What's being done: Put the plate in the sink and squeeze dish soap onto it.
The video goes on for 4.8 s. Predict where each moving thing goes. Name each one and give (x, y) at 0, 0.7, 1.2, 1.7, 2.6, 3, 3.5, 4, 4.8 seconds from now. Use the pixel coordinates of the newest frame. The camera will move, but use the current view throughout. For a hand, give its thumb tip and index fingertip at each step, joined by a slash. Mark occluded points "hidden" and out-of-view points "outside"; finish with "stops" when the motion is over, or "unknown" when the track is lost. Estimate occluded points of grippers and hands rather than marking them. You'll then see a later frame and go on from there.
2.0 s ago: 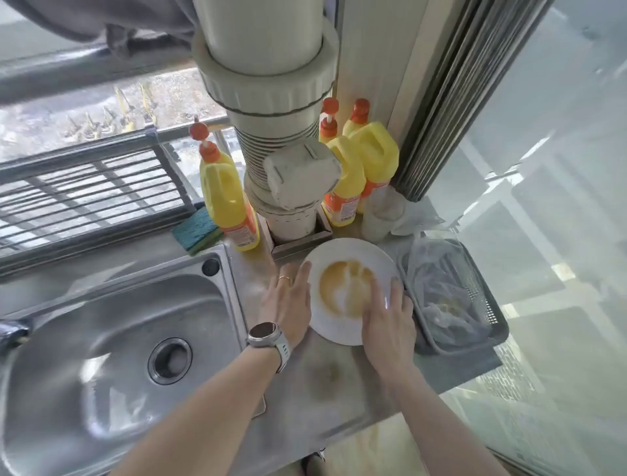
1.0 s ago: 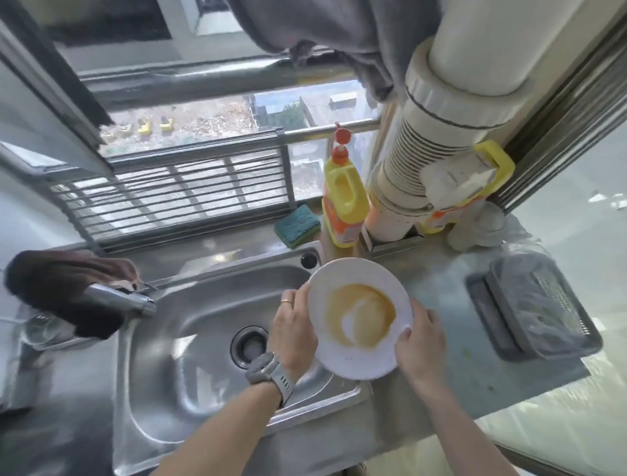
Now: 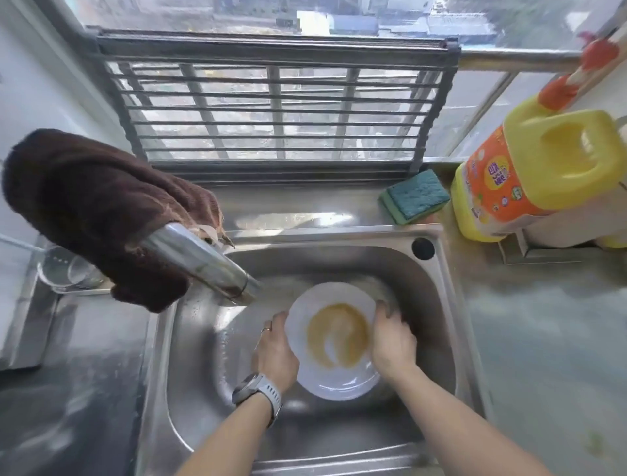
white plate: (335, 341) (347, 346) stops
yellow dish soap bottle with red pump: (529, 172) (529, 172) (535, 166) (333, 327) (260, 378) (267, 374) (267, 376) (451, 315) outside
left hand: (284, 350)/(288, 317) (496, 219)/(490, 211) outside (357, 388)/(344, 357) (225, 415)/(243, 377) (237, 407)/(253, 371) (230, 416)/(245, 382) (615, 397)/(625, 394) outside
right hand: (388, 327)/(383, 302) (575, 224)/(576, 215) outside (452, 278)/(431, 284) (275, 378)/(275, 374) (285, 379)/(283, 371) (263, 402)/(303, 396) (585, 358)/(585, 320) outside

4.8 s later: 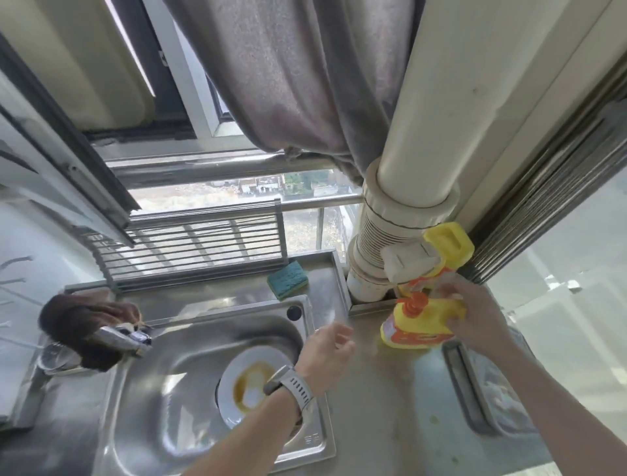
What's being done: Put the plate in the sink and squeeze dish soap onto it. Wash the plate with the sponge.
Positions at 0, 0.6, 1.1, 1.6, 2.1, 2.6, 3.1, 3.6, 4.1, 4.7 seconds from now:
yellow dish soap bottle with red pump: (421, 322) (390, 333) (390, 333) (390, 333) (390, 333) (390, 333) hidden hidden hidden hidden
green sponge: (288, 280) (288, 280) (288, 280) (288, 280) (288, 280) (279, 279) (286, 281) (261, 393) (260, 392) (242, 372)
left hand: (349, 338)/(351, 331) (155, 374)/(163, 383) (142, 354)/(140, 356) (149, 359)/(135, 352) (156, 355)/(152, 357) (199, 370)/(209, 377) (209, 384)/(217, 389) (223, 414)/(216, 416) (223, 420)/(226, 417) (224, 416)/(225, 415)
right hand: (454, 326)/(434, 294) (184, 364)/(181, 373) (142, 357)/(148, 361) (135, 354)/(149, 351) (164, 362)/(159, 365) (270, 297)/(261, 285) (280, 298)/(271, 271) (248, 401)/(262, 381) (251, 400)/(256, 377) (238, 377)/(239, 363)

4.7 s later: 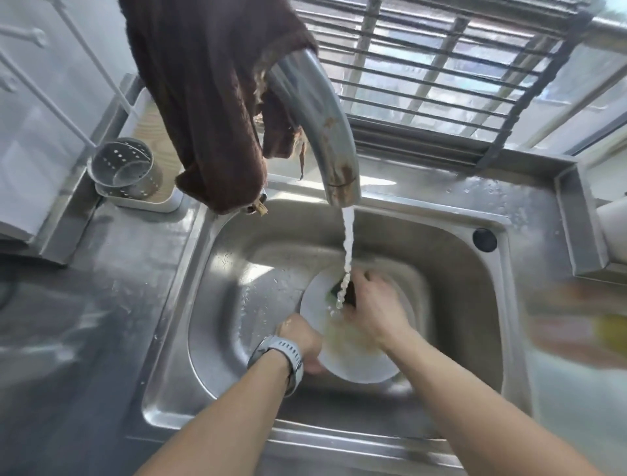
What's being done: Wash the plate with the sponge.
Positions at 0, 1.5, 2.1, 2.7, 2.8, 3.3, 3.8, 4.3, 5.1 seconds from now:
white plate: (355, 326) (355, 320) (364, 318) (363, 320) (371, 313) (359, 319) (336, 318) (353, 331) (345, 328)
green sponge: (344, 293) (366, 293) (330, 308) (381, 318) (352, 321) (327, 302) (355, 285) (327, 281) (336, 276)
left hand: (318, 343)/(312, 340) (319, 333)/(317, 327) (322, 330)/(327, 329) (323, 320)/(326, 307) (325, 300)/(325, 292) (292, 282)/(308, 299) (274, 281)/(296, 288) (285, 287)/(300, 289) (279, 294)/(295, 302)
right hand: (350, 301)/(353, 282) (365, 302)/(376, 281) (326, 316)/(340, 298) (376, 325)/(393, 310) (347, 328)/(361, 309) (321, 310)/(323, 282) (349, 290)/(356, 270) (325, 283)/(332, 269) (333, 281)/(338, 265)

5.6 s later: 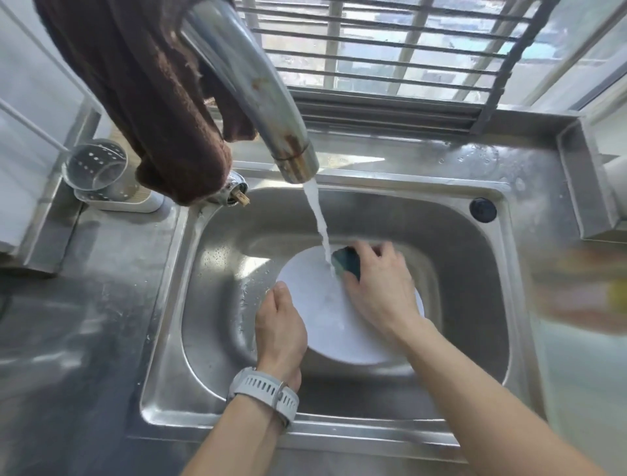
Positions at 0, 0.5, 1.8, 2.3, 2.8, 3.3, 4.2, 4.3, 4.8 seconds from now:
white plate: (346, 305) (346, 281) (358, 312) (346, 308) (338, 301) (350, 287) (340, 300) (337, 299) (326, 287)
green sponge: (346, 262) (313, 304) (344, 246) (346, 247) (345, 264) (309, 308) (394, 266) (396, 261) (408, 272)
left hand: (277, 279)/(298, 286) (272, 263)/(301, 278) (286, 276)/(295, 279) (273, 267)/(288, 278) (264, 271)/(280, 273) (279, 259)/(315, 280) (297, 289)/(298, 274) (292, 291)/(297, 281) (269, 285)/(286, 278)
right hand: (349, 268)/(354, 249) (308, 313)/(307, 283) (340, 256)/(353, 235) (349, 255)/(355, 231) (342, 273)/(349, 248) (302, 320)/(298, 285) (383, 258)/(399, 239) (393, 251)/(407, 241) (417, 257)/(399, 257)

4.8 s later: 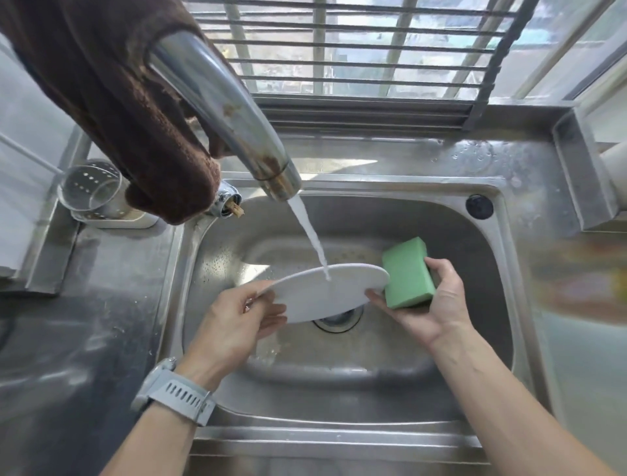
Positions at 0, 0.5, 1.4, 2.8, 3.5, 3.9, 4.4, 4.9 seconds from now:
white plate: (325, 292) (326, 315) (335, 317) (324, 296) (375, 299) (338, 284) (333, 312) (328, 304)
green sponge: (408, 273) (384, 306) (321, 251) (382, 269) (278, 290) (334, 325) (301, 266) (393, 263)
left hand: (269, 295)/(285, 286) (303, 308)/(286, 276) (284, 272)/(298, 298) (256, 280)/(282, 282) (258, 278)/(310, 270) (280, 271)/(301, 272) (284, 287)/(300, 278) (283, 283)/(296, 270)
right hand: (416, 258)/(398, 259) (383, 290)/(375, 296) (325, 253)/(328, 229) (384, 267)/(396, 249) (279, 310)/(276, 275) (344, 353)/(327, 308) (298, 271)/(300, 242) (391, 272)/(408, 252)

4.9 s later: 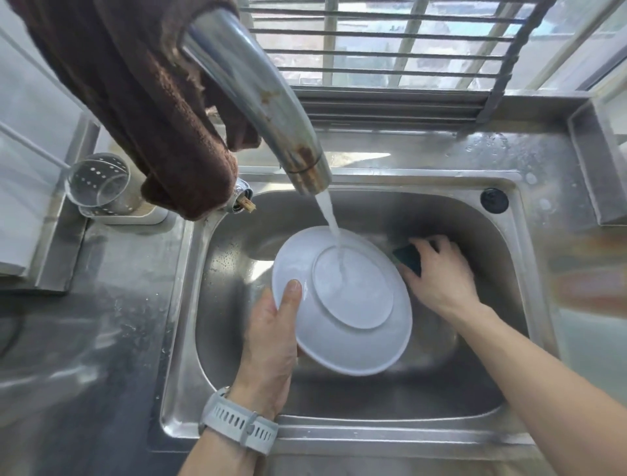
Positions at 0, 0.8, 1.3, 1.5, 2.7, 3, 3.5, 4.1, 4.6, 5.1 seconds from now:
white plate: (343, 300) (364, 285) (356, 291) (362, 292) (343, 298) (345, 292) (371, 297) (336, 292) (355, 281) (318, 298)
green sponge: (408, 258) hidden hidden hidden (420, 291) stops
left hand: (297, 279)/(309, 266) (317, 290)/(294, 263) (286, 272)/(302, 268) (282, 271)/(298, 265) (277, 263)/(301, 267) (271, 264)/(295, 268) (320, 259)/(325, 273) (394, 305)/(395, 265) (334, 282)/(317, 237) (248, 287)/(245, 260)
right hand: (402, 267)/(418, 247) (405, 271)/(398, 270) (347, 318)/(359, 278) (311, 276)/(308, 232) (351, 278)/(360, 238) (337, 268)/(337, 231) (395, 273)/(412, 225) (391, 289)/(376, 291) (406, 280)/(392, 282) (366, 291)/(360, 291)

